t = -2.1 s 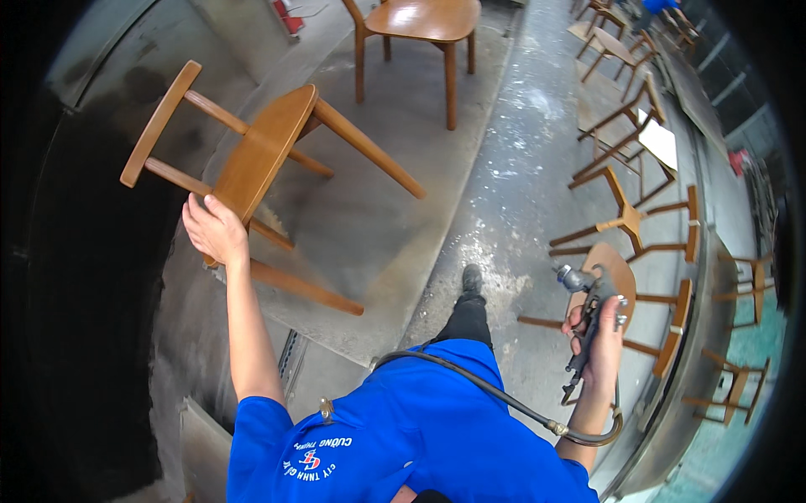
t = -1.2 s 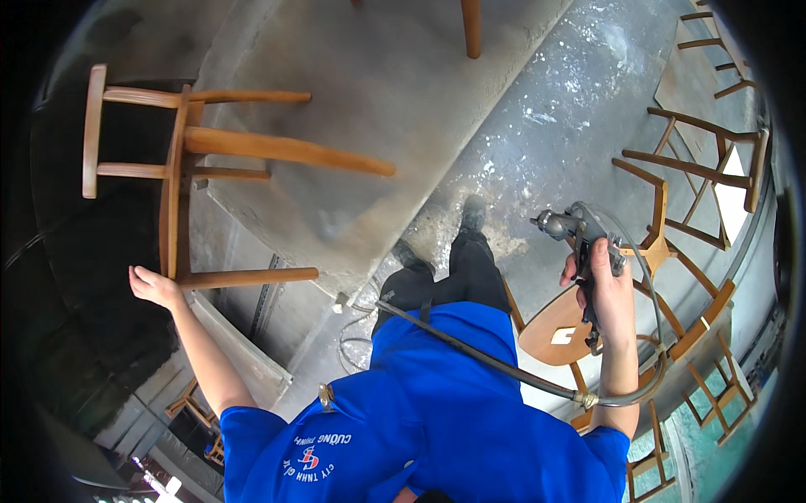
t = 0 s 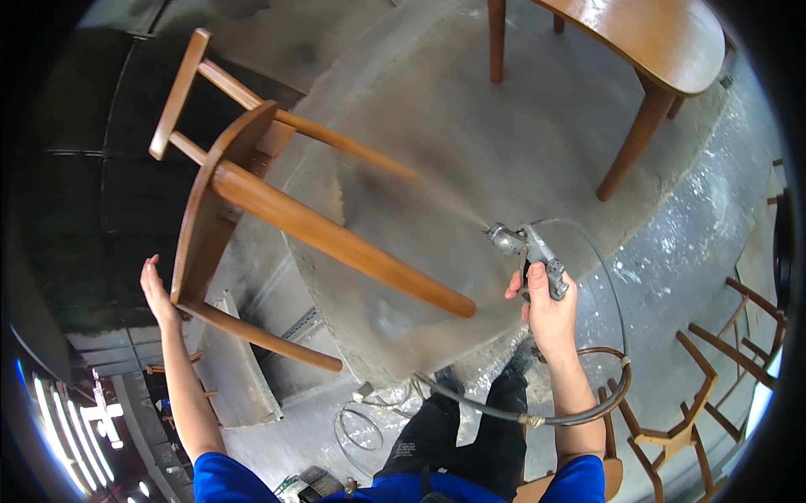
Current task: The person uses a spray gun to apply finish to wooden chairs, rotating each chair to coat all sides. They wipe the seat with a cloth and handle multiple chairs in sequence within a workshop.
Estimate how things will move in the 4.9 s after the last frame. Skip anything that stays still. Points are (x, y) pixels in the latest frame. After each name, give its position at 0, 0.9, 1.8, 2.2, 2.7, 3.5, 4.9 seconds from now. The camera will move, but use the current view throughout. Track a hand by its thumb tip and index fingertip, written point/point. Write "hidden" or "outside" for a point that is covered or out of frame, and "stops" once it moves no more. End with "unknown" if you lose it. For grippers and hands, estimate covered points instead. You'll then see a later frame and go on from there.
wooden chair with rounded seat: (224, 201) (200, 160) (183, 213) (184, 220) (195, 202) (240, 200) (391, 125)
metal spray gun: (531, 251) (358, 376) (372, 369) (434, 405) (339, 392) (450, 426) (717, 339)
dark rubber hose: (485, 409) (340, 454) (341, 449) (395, 464) (321, 464) (398, 487) (625, 480)
left hand: (149, 267)/(154, 256) (160, 197)/(153, 174) (150, 241)/(142, 220) (151, 238)/(144, 219) (172, 173)/(155, 155) (282, 169)/(242, 108) (548, 433)/(552, 418)
right hand: (531, 258)/(521, 278) (359, 400)/(359, 381) (362, 385)/(377, 365) (426, 413)/(431, 405) (334, 413)/(345, 384) (441, 438)/(451, 422) (745, 325)/(712, 359)

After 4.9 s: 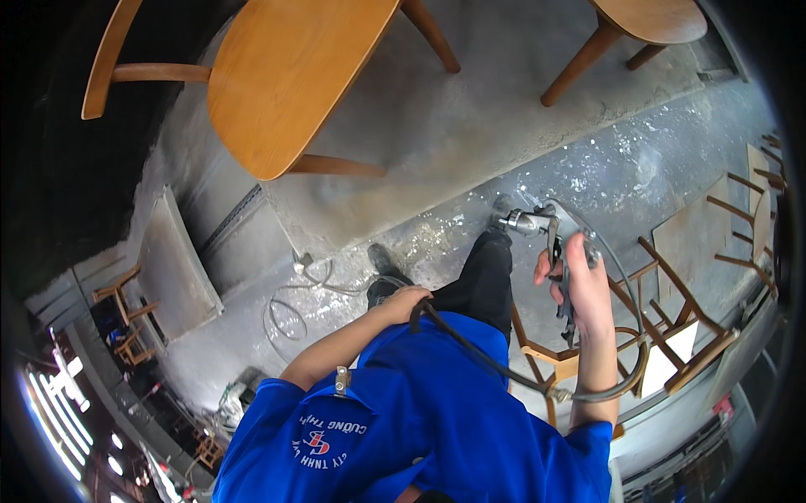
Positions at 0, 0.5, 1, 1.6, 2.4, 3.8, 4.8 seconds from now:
metal spray gun: (552, 239) (572, 146) (681, 263) (683, 479) (330, 304) (253, 97) (172, 231)
dark rubber hose: (485, 358) (537, 329) (556, 381) (453, 450) (330, 390) (353, 378) (251, 388)
left hand: (428, 310)/(432, 298) (423, 306)/(420, 299) (411, 262)/(410, 245) (376, 286)/(380, 262) (277, 284)/(274, 270) (256, 253)/(256, 242) (208, 295)/(206, 287)
right hand: (579, 233)/(553, 259) (585, 136)/(572, 168) (713, 295)/(660, 269) unknown

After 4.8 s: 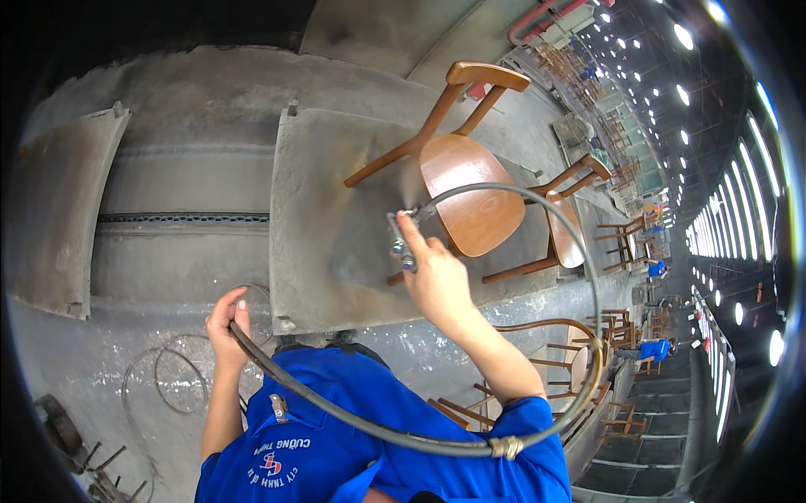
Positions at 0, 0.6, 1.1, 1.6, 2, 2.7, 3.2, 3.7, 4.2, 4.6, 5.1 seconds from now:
metal spray gun: (403, 236) (392, 224) (415, 181) (518, 140) (611, 149) (593, 235) (549, 222) (462, 251) (336, 288) (183, 398) (81, 391)
dark rubber hose: (353, 421) (334, 432) (331, 424) (380, 393) (441, 371) (515, 353) (496, 362) (451, 344) (379, 366) (262, 449) (152, 438)
left hand: (241, 302)/(243, 292) (232, 299)/(235, 288) (234, 287)/(237, 277) (277, 287)/(279, 277) (325, 295)/(324, 285) (412, 311)/(410, 303) (394, 305)/(394, 297) (348, 338)/(342, 326) (334, 433)/(317, 423) (267, 502)/(252, 493) (195, 499)/(190, 492)
right hand: (405, 263)/(404, 215) (416, 256)/(389, 203) (445, 223)/(414, 154) (501, 169)/(516, 106) (599, 158)/(618, 133) (584, 244)/(600, 224) (539, 234)/(553, 204) (459, 258)/(460, 229) (341, 285)/(327, 289) (170, 393)/(189, 396) (70, 387)/(88, 395)

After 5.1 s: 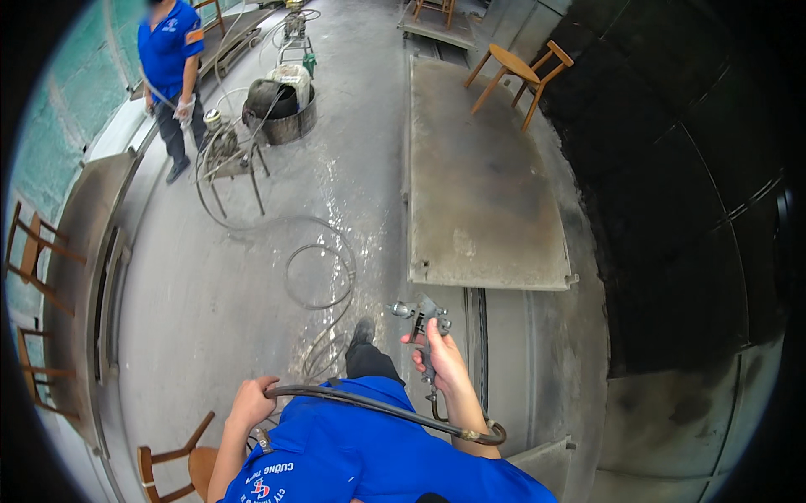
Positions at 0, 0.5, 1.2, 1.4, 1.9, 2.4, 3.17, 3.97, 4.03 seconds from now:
metal spray gun: (426, 327) (439, 176) (430, 123) (423, 111) (422, 73) (406, 79) (342, 165) (287, 359) (284, 363)
dark rubber hose: (378, 406) (397, 261) (376, 155) (376, 136) (390, 96) (351, 84) (296, 156) (270, 297) (270, 302)
left hand: (271, 392)/(275, 383) (295, 290)/(296, 284) (305, 164)/(309, 159) (312, 143)/(314, 141) (331, 113)/(332, 115) (345, 74)/(345, 85) (391, 184)/(384, 189) (343, 381)/(338, 375) (344, 395)/(339, 389)
right hand: (435, 317)/(415, 327) (448, 167)/(435, 183) (429, 120)/(428, 127) (422, 107)/(421, 113) (423, 68)/(422, 77) (407, 73)/(397, 86) (334, 158)/(333, 165) (274, 343)/(279, 336) (271, 355)/(277, 348)

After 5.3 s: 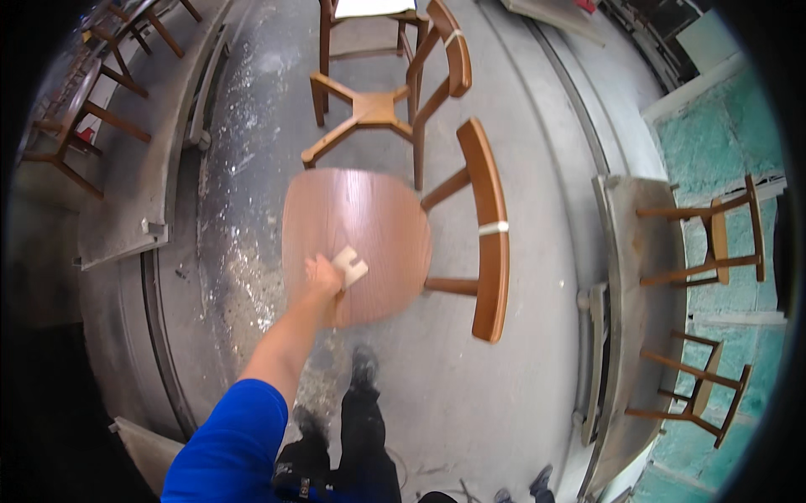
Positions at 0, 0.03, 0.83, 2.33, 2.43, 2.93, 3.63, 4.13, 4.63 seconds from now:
metal spray gun: hidden hidden (405, 407) outside outside outside outside stops
notched beige sandpaper piece: (350, 265) (351, 266) (324, 446) outside outside outside hidden outside hidden
left hand: (339, 273)/(322, 263) (338, 272)/(323, 263) (332, 445)/(338, 440) outside outside outside outside outside outside
right hand: (416, 497)/(422, 499) (418, 491)/(423, 493) (387, 399)/(397, 400) outside outside outside outside outside outside

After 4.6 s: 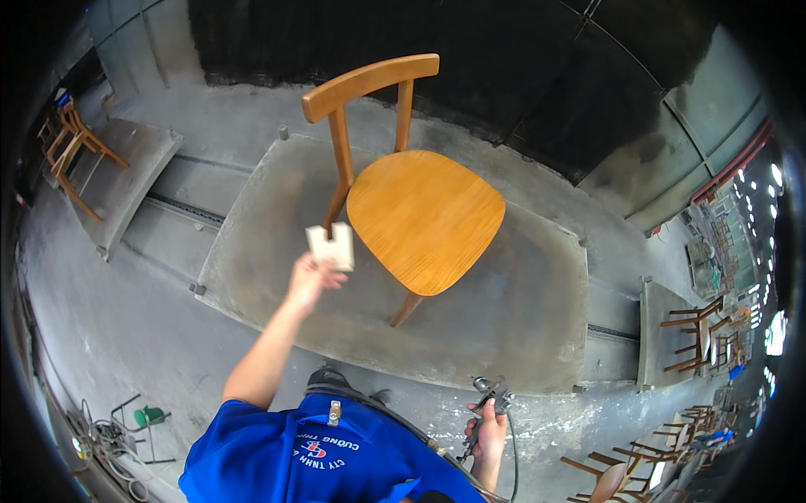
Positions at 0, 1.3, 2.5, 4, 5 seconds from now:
metal spray gun: (491, 400) (420, 429) (498, 479) outside outside
dark rubber hose: (409, 430) (331, 400) (370, 491) outside outside
light orange wooden chair: (423, 218) (443, 223) (403, 251) (378, 439) (389, 454)
notched beige sandpaper piece: (331, 246) (357, 87) (300, 126) (230, 414) (254, 439)
left hand: (335, 257)/(337, 255) (361, 102)/(373, 102) (285, 144)/(292, 149) (240, 434)/(251, 408) (264, 456)/(264, 431)
right hand: (493, 399)/(484, 402) (414, 430)/(403, 429) (504, 490)/(475, 481) outside unknown

